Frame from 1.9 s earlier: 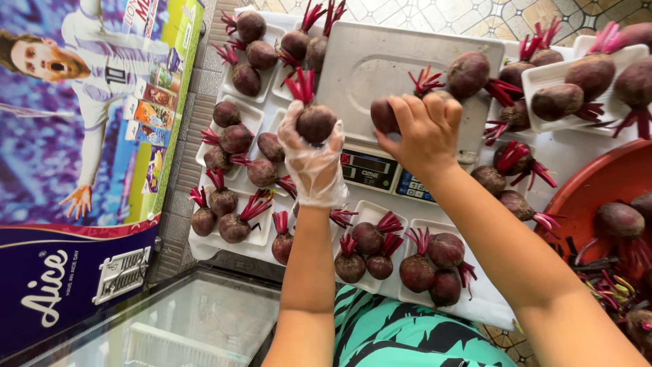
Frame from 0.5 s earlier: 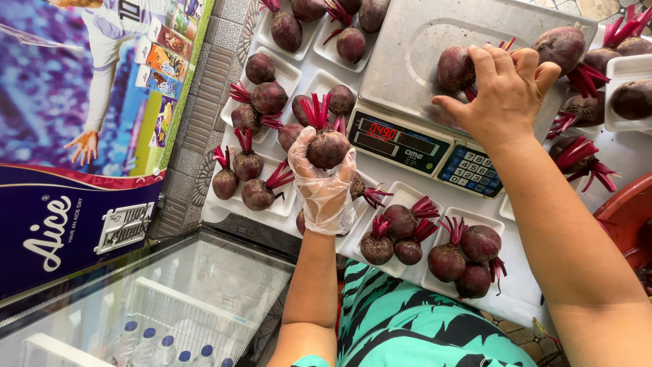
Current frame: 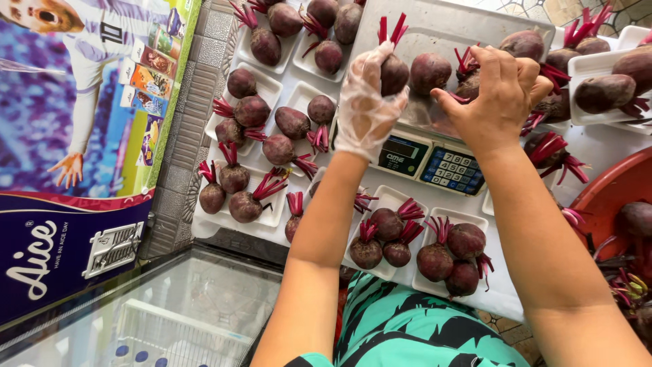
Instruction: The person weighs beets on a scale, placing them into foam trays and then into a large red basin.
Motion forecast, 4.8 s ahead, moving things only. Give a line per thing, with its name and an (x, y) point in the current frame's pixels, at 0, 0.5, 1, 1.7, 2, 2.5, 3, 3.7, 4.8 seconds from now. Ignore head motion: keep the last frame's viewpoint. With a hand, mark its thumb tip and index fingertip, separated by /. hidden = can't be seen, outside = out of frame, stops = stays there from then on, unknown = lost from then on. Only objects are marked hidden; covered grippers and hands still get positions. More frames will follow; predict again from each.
round beet with upright pink stems: (392, 74) (405, 58) stops
round reddish beet with long stems: (430, 73) (437, 94) (530, 137) (483, 95) (483, 95) (483, 95) (483, 98) (608, 221) (509, 120)
brownish beet with short stems: (471, 86) (479, 86) (485, 100) (420, 211) (420, 221) (422, 223) (430, 217) (466, 87) (462, 254)
left hand: (403, 87)/(388, 47) (401, 80)/(407, 27) (484, 133)/(495, 77) (420, 221)/(418, 190) (423, 233)/(423, 204) (424, 236)/(424, 205) (424, 232)/(433, 200) (458, 112)/(468, 63) (467, 267)/(459, 233)
right hand: (433, 93)/(474, 50) (423, 103)/(451, 77) (501, 153)/(557, 129) (459, 126)/(512, 92) (461, 125)/(512, 92) (459, 120)/(509, 83) (460, 120)/(506, 88) (574, 229)/(637, 227) (489, 131)/(528, 104)

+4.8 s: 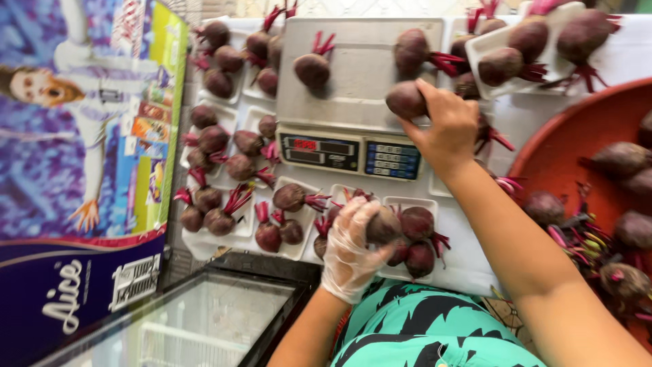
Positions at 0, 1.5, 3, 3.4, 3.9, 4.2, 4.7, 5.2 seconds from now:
round reddish beet with long stems: (406, 100) (369, 79) (367, 67) (367, 67) (367, 67) (373, 76) (344, 173) (376, 214)
brownish beet with short stems: (382, 224) (363, 253) (566, 157) (566, 176) stops
rough-topped beet with long stems: hidden hidden outside outside (426, 114) (413, 95) (400, 85) (398, 89)
left hand: (396, 237)/(373, 205) (371, 269)/(354, 237) (566, 177)/(581, 162) (388, 103)/(384, 73) (337, 80)/(329, 42) (380, 100)/(376, 64) (350, 190)/(351, 162) (383, 238)/(384, 198)
right hand: (398, 114)/(419, 84) (367, 103)/(379, 65) (633, 248)/outside (638, 290)/(604, 332) (404, 131)/(443, 98) (402, 105)/(439, 78) (386, 108)/(423, 70) (388, 115)/(421, 78)

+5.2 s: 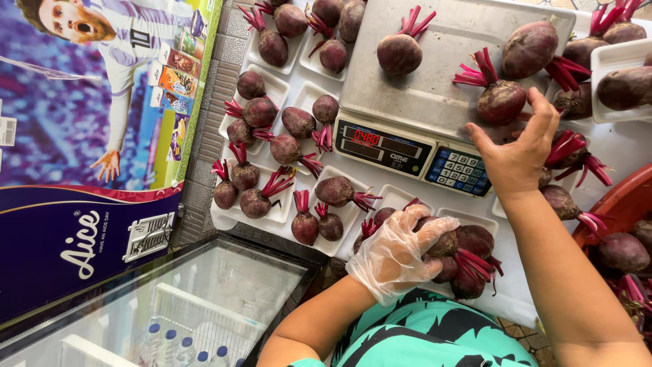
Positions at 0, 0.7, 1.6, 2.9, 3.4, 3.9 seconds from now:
round reddish beet with long stems: (439, 240) (445, 256) (597, 301) hidden hidden hidden
left hand: (438, 264)/(451, 223) (440, 272)/(457, 234) (531, 319)/(583, 297) (547, 318)/(572, 299) (510, 315)/(528, 291) (458, 219)/(465, 185)
right hand: (472, 125)/(534, 93) (470, 126)/(534, 91) (565, 304)/(594, 278) (567, 322)/(600, 315) outside outside

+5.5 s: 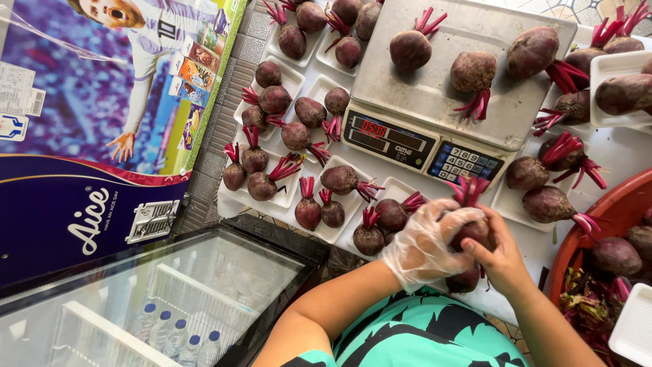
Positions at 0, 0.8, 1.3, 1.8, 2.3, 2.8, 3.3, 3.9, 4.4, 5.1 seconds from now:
round beet with upright pink stems: (410, 50) (410, 50) (410, 50) (446, 47) hidden hidden hidden (398, 226) (412, 221) (416, 224)
large oval beet: (532, 52) (532, 52) (532, 52) (551, 61) (603, 184) outside (521, 269) (490, 251) (478, 249) (484, 247)
rough-topped beet with long stems: (473, 71) (473, 71) (473, 71) (473, 71) (485, 74) (441, 137) (362, 224) (433, 258) (433, 256) (442, 258)
dark beet with pale pink stems: (471, 232) hidden hidden hidden outside stops
white foam tray: (636, 326) (636, 326) (636, 326) (636, 326) (636, 326) outside (472, 248) (452, 243) (450, 243) (468, 255)
left hand: (466, 250)/(478, 217) (500, 266)/(515, 234) (501, 248)/(515, 226) (493, 47)/(454, 47) (508, 90)/(456, 52) (450, 148)/(445, 136) (378, 238)/(331, 198) (439, 285)/(421, 234) (427, 277)/(437, 230) (432, 280)/(445, 224)

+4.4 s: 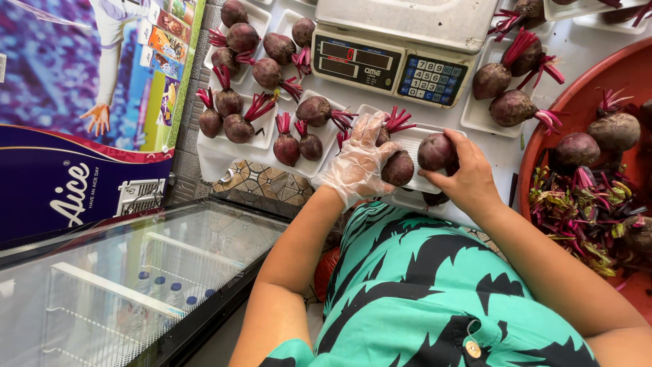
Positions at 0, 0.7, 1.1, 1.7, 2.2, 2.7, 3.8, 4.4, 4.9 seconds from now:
round beet with upright pink stems: (375, 135) (378, 137) (381, 134) (385, 130) (389, 127) stops
brownish beet with short stems: (614, 133) (614, 133) (614, 133) (614, 133) (614, 133) hidden (412, 1) outside outside
large oval beet: (437, 153) (441, 148) (449, 148) (451, 140) stops
rough-topped beet with long stems: (397, 167) (404, 165) (414, 159) stops
left hand: (395, 193)/(402, 147) (400, 196)/(408, 139) (403, 185)/(408, 128) (460, 186)/(478, 125) (575, 172)/(590, 147) (587, 131)/(603, 113) (396, 12)/outside (385, 36)/outside (615, 147)/outside
right hand: (422, 174)/(443, 130) (434, 163)/(454, 126) (436, 167)/(461, 128) outside outside outside outside (623, 27)/outside outside

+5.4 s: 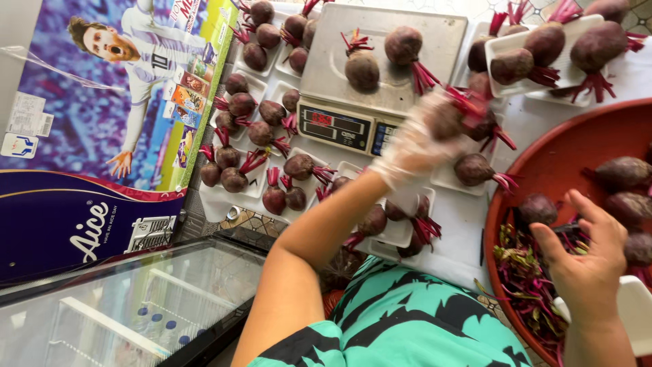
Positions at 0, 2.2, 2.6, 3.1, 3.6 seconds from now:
dark beet with pale pink stems: (445, 120) (327, 51) stops
white foam tray: (624, 311) (624, 311) (627, 145) (599, 161) (591, 160)
left hand: (468, 145)/(465, 114) (297, 64)/(277, 25) (287, 80)/(267, 47) (301, 88)/(285, 58) (375, 67)/(388, 31)
right hand: (537, 228)/(574, 195) outside (640, 174)/(651, 169) (603, 189)/(648, 183) (533, 213)/(571, 203)

